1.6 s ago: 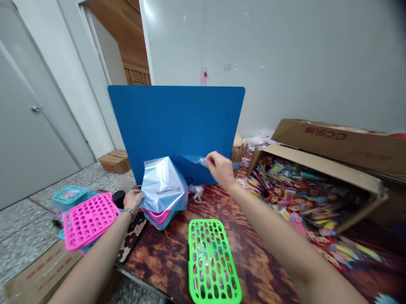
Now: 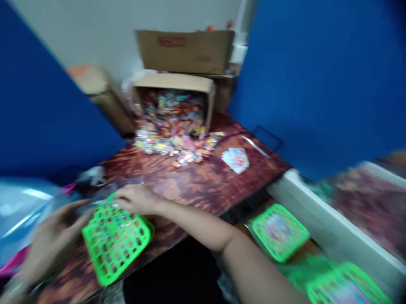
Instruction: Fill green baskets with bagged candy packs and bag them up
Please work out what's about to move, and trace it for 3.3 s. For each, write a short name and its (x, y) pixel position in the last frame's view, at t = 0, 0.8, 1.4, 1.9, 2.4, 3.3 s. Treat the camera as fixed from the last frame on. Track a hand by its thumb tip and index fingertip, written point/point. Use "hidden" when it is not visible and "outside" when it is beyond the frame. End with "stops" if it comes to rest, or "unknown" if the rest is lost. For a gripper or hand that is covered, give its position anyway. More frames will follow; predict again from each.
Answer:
single clear plastic bag: (105, 201) (78, 204) (83, 202) (80, 195) (82, 194) (75, 183)
left hand: (103, 206)/(97, 203) (75, 222)/(74, 201) (71, 236)/(93, 210) (71, 235)/(42, 204) (52, 219)/(51, 197) (66, 201)/(61, 198)
right hand: (113, 204)/(118, 205) (103, 198)/(89, 194) (102, 191)/(99, 193) (114, 187)/(97, 183) (110, 173)/(103, 170) (116, 177)/(98, 172)

